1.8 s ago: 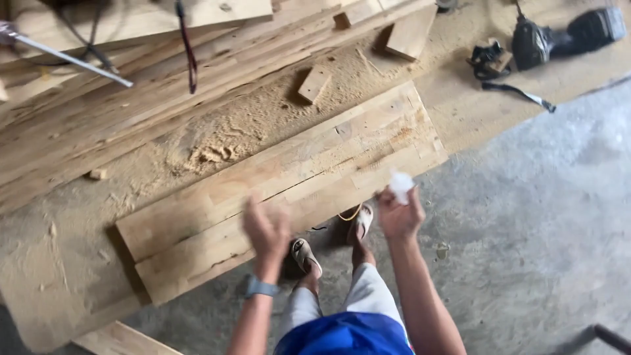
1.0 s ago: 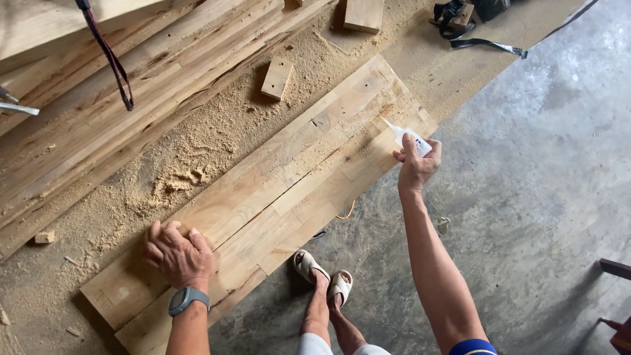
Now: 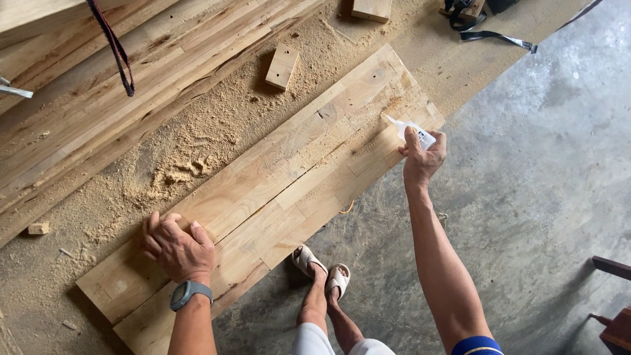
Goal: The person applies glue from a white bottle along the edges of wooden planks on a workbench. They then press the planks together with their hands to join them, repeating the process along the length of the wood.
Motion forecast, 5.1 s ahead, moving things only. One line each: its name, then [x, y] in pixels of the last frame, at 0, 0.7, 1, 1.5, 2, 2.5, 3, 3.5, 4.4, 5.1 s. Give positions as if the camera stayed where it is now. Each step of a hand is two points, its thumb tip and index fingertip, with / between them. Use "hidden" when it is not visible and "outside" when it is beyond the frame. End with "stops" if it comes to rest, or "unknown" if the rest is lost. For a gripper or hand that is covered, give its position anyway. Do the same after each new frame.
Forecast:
white plastic glue bottle: [415, 135] [414, 138] [412, 139] [409, 140] [413, 138] [409, 142] [404, 144] [405, 142] [400, 148] [392, 152]
right hand: [409, 126]/[420, 133] [406, 128]/[418, 133] [405, 129]/[417, 134] [402, 131]/[414, 136] [406, 127]/[416, 134] [400, 132]/[412, 137] [395, 136]/[408, 140] [396, 134]/[409, 139] [390, 140]/[403, 144] [384, 144]/[398, 148]

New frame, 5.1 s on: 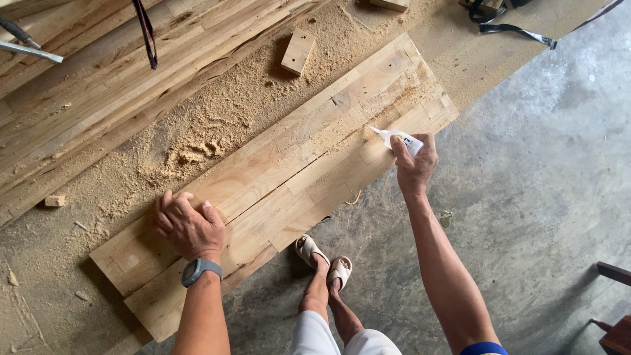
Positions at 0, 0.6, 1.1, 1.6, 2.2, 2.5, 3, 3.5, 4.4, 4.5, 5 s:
white plastic glue bottle: [403, 142] [407, 140] [401, 145] [400, 145] [413, 138] [421, 134] [432, 123] [447, 113] [460, 104] [460, 103] [467, 104]
right hand: [396, 134]/[409, 139] [398, 131]/[410, 137] [393, 136]/[405, 141] [392, 137]/[404, 141] [404, 128]/[415, 135] [415, 123]/[424, 130] [427, 112]/[435, 121] [443, 101]/[449, 111] [456, 90]/[462, 103] [458, 90]/[463, 103] [468, 100]/[475, 111]

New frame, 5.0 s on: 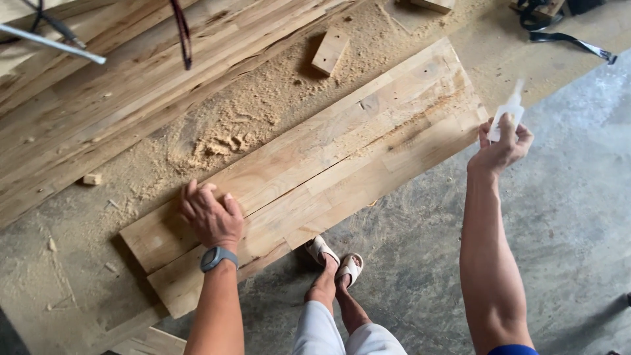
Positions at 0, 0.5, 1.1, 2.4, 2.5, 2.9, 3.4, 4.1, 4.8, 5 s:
white plastic glue bottle: [506, 119] [322, 179] [262, 103] [253, 101] stops
left hand: [227, 195]/[213, 189] [231, 197]/[218, 189] [139, 254]/[130, 240] [130, 257]/[119, 244] stops
right hand: [507, 116]/[513, 128] [308, 182]/[328, 163] [261, 107]/[277, 91] [362, 153]/[363, 152] [359, 151]/[361, 148] [365, 158]/[370, 149] [336, 176]/[342, 151] [313, 174]/[343, 154] [300, 183]/[324, 157] [319, 169]/[344, 145]

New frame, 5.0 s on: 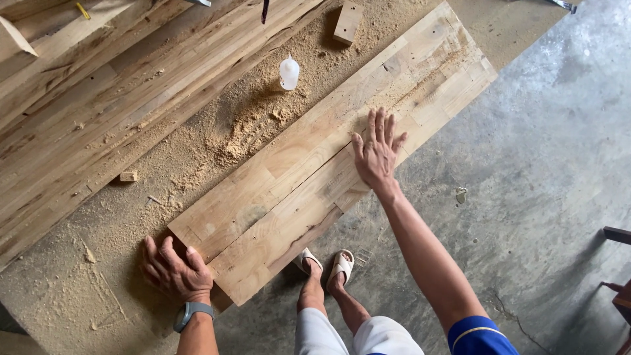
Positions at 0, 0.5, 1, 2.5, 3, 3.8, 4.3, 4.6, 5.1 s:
right hand: [357, 132]/[375, 108] [329, 186]/[335, 153] [359, 146]/[392, 131] [366, 133]/[382, 106] [349, 140]/[378, 120] [352, 150]/[362, 121] [359, 140]/[372, 112] [358, 142]/[382, 118] [356, 143]/[371, 116]

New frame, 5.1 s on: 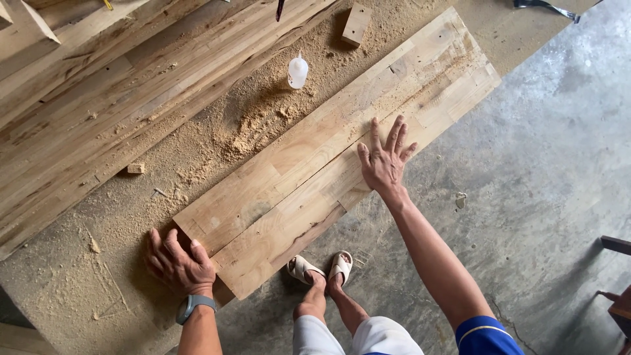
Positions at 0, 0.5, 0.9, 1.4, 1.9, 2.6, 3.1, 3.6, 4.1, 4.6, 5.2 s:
right hand: [360, 143]/[375, 116] [364, 146]/[370, 115] [359, 153]/[364, 121] [355, 152]/[373, 128] [357, 146]/[367, 116] [352, 161]/[353, 128] [353, 157]/[366, 132] [351, 151]/[361, 124] [336, 158]/[338, 129] [347, 158]/[367, 136] [354, 141]/[352, 120]

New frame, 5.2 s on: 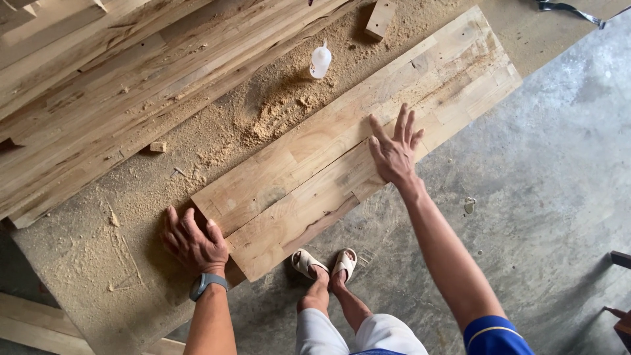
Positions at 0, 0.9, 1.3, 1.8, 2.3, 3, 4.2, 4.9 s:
white plastic glue bottle: [319, 62] [319, 62] [319, 62] [319, 62] [319, 62] [319, 62] [425, 158] [414, 192]
left hand: [211, 220]/[192, 209] [210, 220]/[191, 209] [210, 220]/[191, 209] [211, 220]/[191, 209] [208, 220]/[191, 211] [209, 219]/[193, 210] [209, 221]/[192, 211] [295, 119]/[292, 106]
right hand: [371, 134]/[369, 114] [346, 162]/[361, 136] [349, 148]/[360, 124] [395, 122]/[401, 102] [392, 123]/[398, 99] [321, 103]/[353, 64] [418, 159]/[428, 152] [403, 196]/[418, 180]

